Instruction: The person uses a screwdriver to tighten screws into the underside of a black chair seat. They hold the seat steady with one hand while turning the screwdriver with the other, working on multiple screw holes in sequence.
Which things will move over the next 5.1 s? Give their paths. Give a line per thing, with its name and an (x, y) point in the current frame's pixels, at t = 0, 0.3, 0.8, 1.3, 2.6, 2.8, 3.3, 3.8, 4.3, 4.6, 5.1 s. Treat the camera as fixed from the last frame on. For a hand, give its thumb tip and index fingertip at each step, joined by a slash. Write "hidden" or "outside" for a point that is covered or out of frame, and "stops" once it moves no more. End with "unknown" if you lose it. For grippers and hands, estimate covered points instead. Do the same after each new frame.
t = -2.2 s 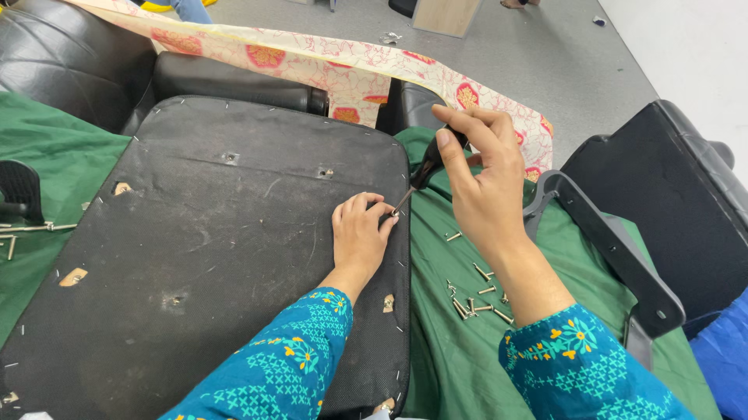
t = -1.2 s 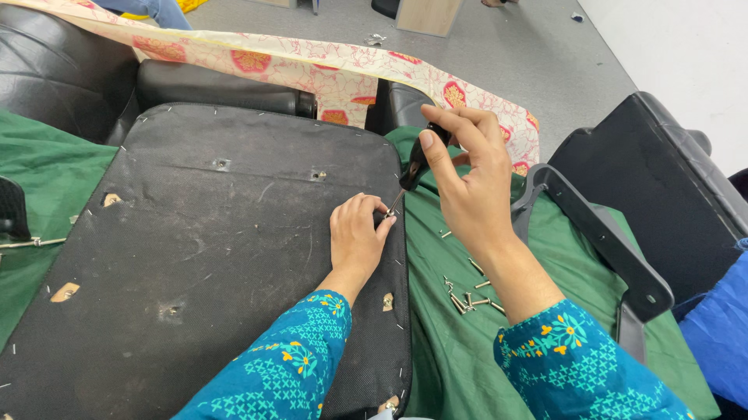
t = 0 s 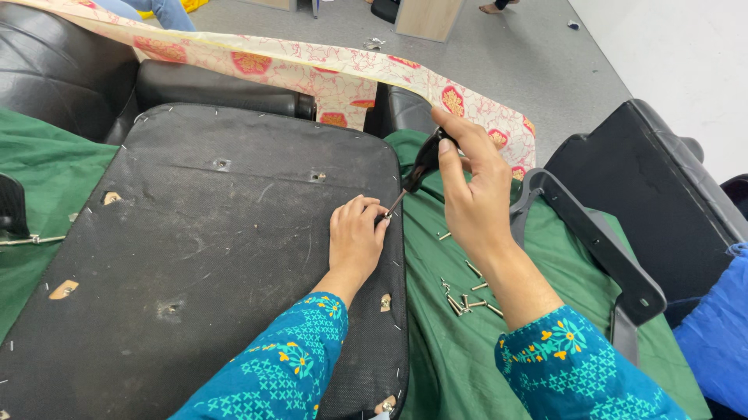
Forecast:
left hand: (387, 221)/(384, 213) (390, 225)/(383, 210) (390, 232)/(385, 208) (378, 237)/(368, 208) (345, 230)/(328, 201) stops
right hand: (443, 140)/(434, 108) (433, 146)/(431, 123) (430, 142)/(430, 114) (430, 140)/(426, 114) (433, 129)/(422, 101) (421, 140)/(417, 123) (425, 137)/(418, 119) (426, 135)/(419, 119) (436, 132)/(422, 116) (443, 136)/(429, 103) (438, 133)/(427, 108)

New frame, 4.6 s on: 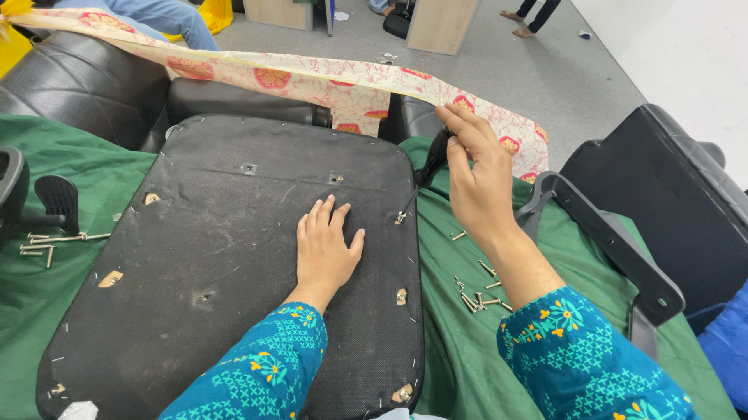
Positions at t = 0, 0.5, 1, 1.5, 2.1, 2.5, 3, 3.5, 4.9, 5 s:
right hand: (453, 136)/(439, 106) (448, 133)/(437, 110) (442, 133)/(437, 110) (451, 139)/(440, 112) (450, 138)/(441, 113) (447, 138)/(440, 117) (442, 139)/(436, 121) (442, 142)/(438, 117) (440, 142)/(437, 125) (441, 141)/(437, 123)

